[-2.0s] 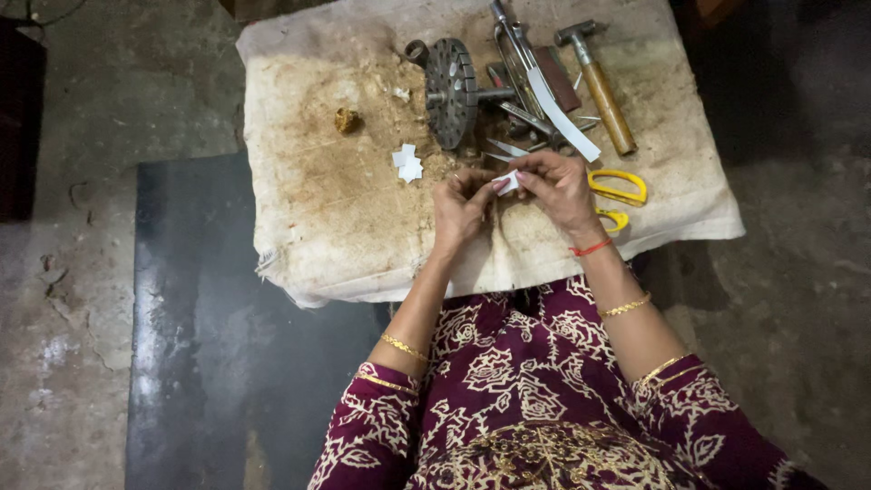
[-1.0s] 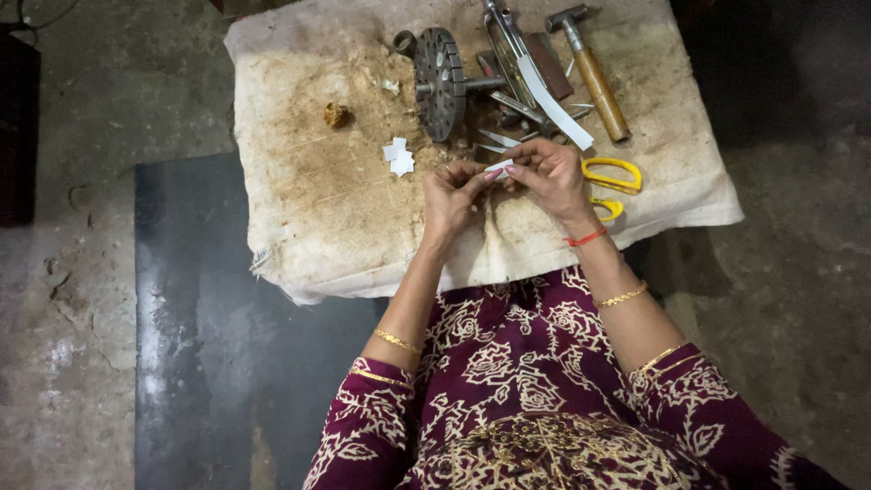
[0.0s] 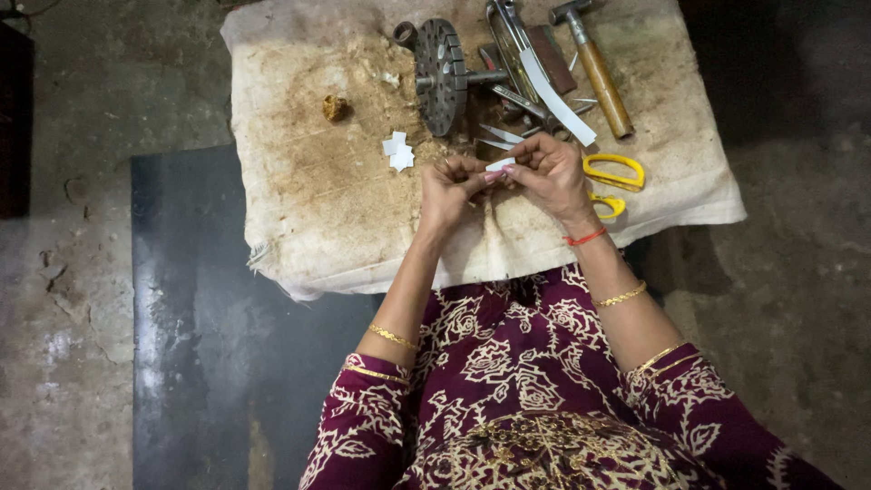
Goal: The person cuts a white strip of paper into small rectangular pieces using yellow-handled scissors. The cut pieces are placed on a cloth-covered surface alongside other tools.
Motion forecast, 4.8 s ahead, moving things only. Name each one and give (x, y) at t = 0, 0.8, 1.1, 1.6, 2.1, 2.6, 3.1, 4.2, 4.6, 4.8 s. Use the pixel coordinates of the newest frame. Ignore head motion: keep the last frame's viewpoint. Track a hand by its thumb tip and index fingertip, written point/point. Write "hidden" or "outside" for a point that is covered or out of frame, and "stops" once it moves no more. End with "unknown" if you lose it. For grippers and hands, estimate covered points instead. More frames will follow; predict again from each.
yellow-handled scissors: (588, 173) (588, 173) (588, 173) (588, 173) (557, 159) (556, 185) (562, 207) (527, 204) stops
left hand: (489, 174)/(490, 170) (495, 191)/(492, 170) (488, 190)/(488, 168) (492, 168)/(493, 169) (482, 162)/(481, 167) (483, 154)/(483, 159) (480, 154)/(480, 158) (483, 160)/(483, 161) stops
right hand: (508, 166)/(511, 154) (507, 169)/(511, 154) (508, 169)/(512, 154) (507, 167)/(509, 152) (554, 177)/(566, 153) (581, 233)/(573, 193) (564, 255)/(567, 212) (547, 227)/(536, 226) (548, 228)/(539, 229) (549, 238)/(537, 231)

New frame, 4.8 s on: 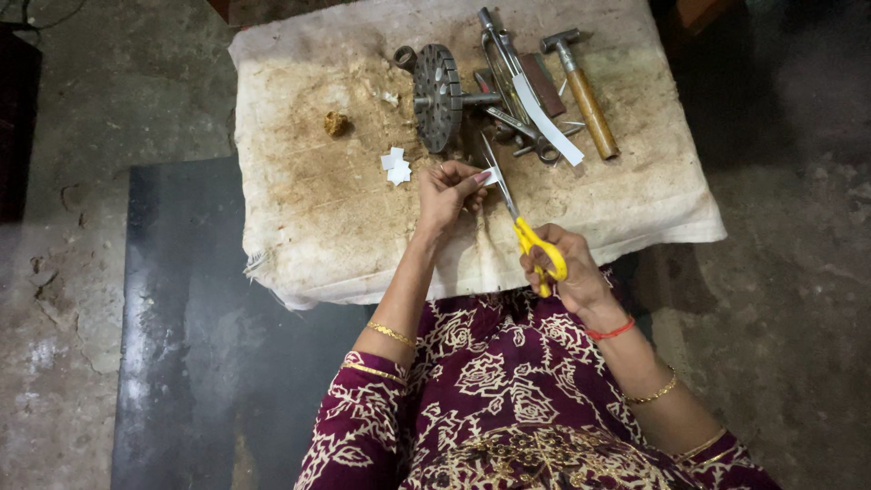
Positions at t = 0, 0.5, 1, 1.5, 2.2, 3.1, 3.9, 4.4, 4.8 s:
yellow-handled scissors: (520, 222) (518, 217) (512, 217) (509, 213) (526, 188) (539, 178) stops
long white paper strip: (543, 124) (543, 124) (543, 124) (543, 124) (543, 124) (543, 124) (539, 103) (527, 114) (519, 135)
short white paper piece: (490, 176) (492, 177) (490, 180) (493, 183) (497, 183) (401, 155) (398, 155) stops
left hand: (484, 176)/(482, 178) (485, 176)/(484, 178) (486, 179)/(482, 181) (489, 180)/(484, 184) (492, 179)/(491, 183) (384, 181)/(390, 155) (386, 169)/(388, 154) (387, 170)/(383, 152) (379, 160)/(380, 151)
right hand: (545, 250)/(533, 243) (540, 241)/(529, 243) (529, 241)/(525, 243) (530, 244)/(525, 240) (521, 213)/(530, 205) (562, 224)/(562, 194) (574, 127)/(583, 128) (571, 130)/(571, 125) (565, 130)/(566, 128)

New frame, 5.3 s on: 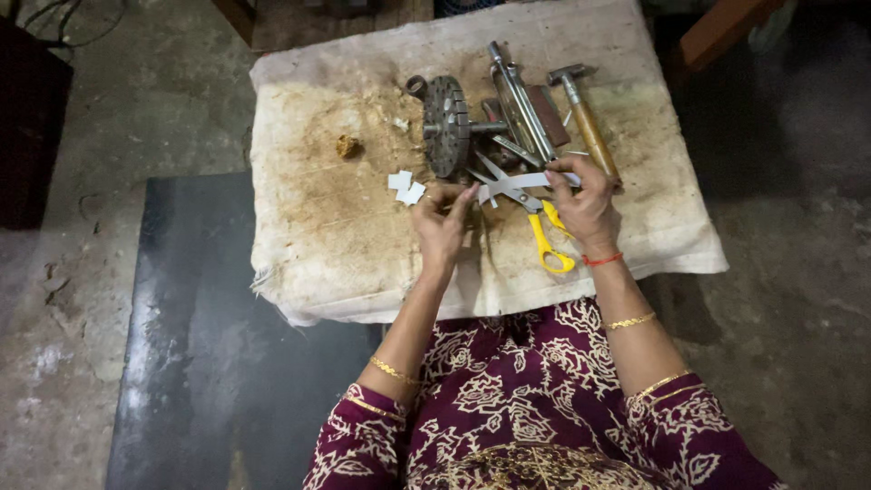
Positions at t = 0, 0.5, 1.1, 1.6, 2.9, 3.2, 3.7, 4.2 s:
long white paper strip: (525, 181) (517, 183) (516, 184) (523, 167) (543, 158) (545, 156) (548, 161) (548, 164)
small white rectangular template piece: hidden (474, 194) (467, 211) (483, 204) hidden hidden hidden (495, 192)
left hand: (469, 190)/(466, 192) (463, 192)/(462, 194) (463, 194)/(457, 191) (472, 191)/(473, 191) (487, 193)/(491, 193) stops
right hand: (548, 173)/(551, 167) (545, 175)/(548, 170) (546, 175)/(547, 171) (543, 176)/(572, 159) (514, 178)/(518, 185) (509, 180)/(513, 185) (504, 185)/(512, 188) (503, 187)/(512, 184)

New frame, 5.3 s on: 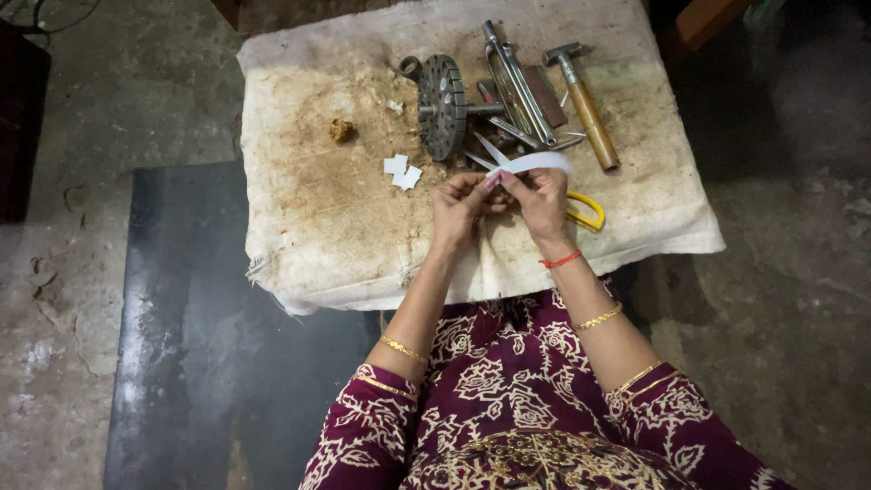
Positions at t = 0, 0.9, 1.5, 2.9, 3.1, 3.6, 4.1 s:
yellow-handled scissors: (547, 196) (547, 196) (547, 196) (529, 192) (526, 195) (533, 217) (559, 245)
long white paper strip: (535, 161) (541, 156) (548, 141) (535, 138) stops
right hand: (503, 174)/(500, 175) (506, 174)/(502, 175) (515, 168)/(505, 174) (554, 213)/(569, 190) (544, 237)/(555, 198) (547, 259)/(560, 225) (563, 291)/(573, 248)

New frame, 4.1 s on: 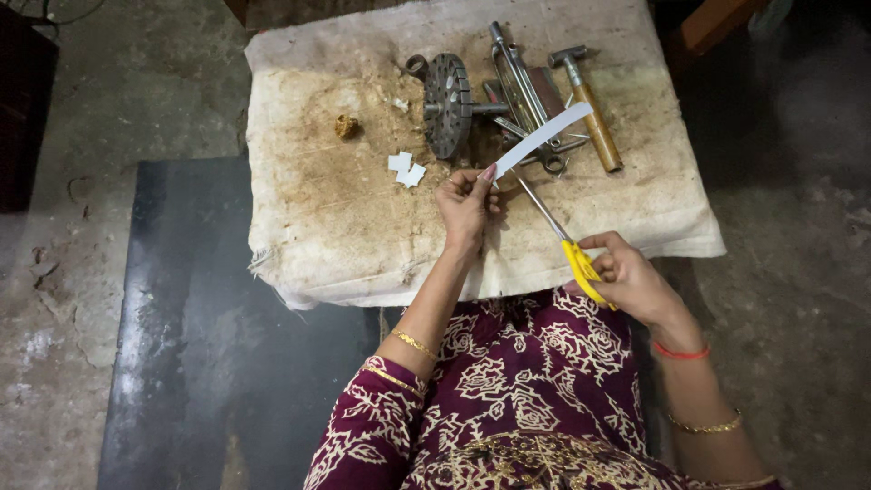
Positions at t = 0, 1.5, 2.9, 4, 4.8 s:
yellow-handled scissors: (566, 242) (534, 222) (529, 213) (546, 200) (551, 199)
long white paper strip: (542, 135) (547, 147) (552, 153) (557, 173) (557, 173)
left hand: (490, 169)/(490, 178) (494, 175)/(495, 181) (498, 175)/(496, 185) (414, 166)/(407, 153) (460, 178)/(460, 182)
right hand: (569, 289)/(579, 248) (554, 241)/(545, 237) (549, 232)/(544, 231) (563, 246)/(563, 194) (578, 166)/(595, 145)

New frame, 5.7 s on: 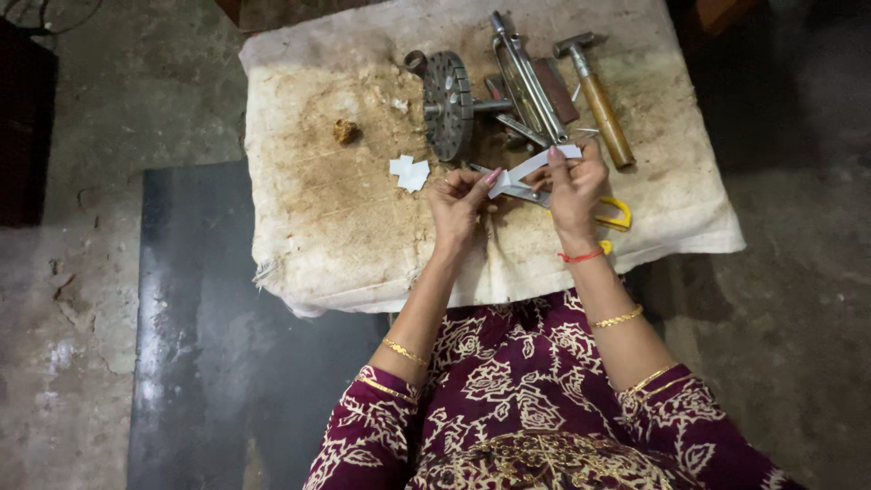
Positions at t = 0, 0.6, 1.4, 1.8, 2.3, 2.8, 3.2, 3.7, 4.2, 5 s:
yellow-handled scissors: (550, 203) (550, 203) (550, 203) (550, 203) (550, 203) (550, 203) (550, 203) (550, 203) (545, 202) (576, 246)
long white paper strip: (533, 163) (531, 158) (534, 166) (535, 164) (534, 167) (533, 165) (534, 165) (521, 149) stops
right hand: (552, 148)/(558, 149) (520, 168)/(562, 124) (509, 177)/(514, 167) (509, 177)/(515, 165) (506, 180)/(515, 167) (504, 180)/(513, 168) (505, 180)/(512, 168) (568, 203)/(576, 176) (577, 250)/(572, 207) (593, 290)/(590, 251)

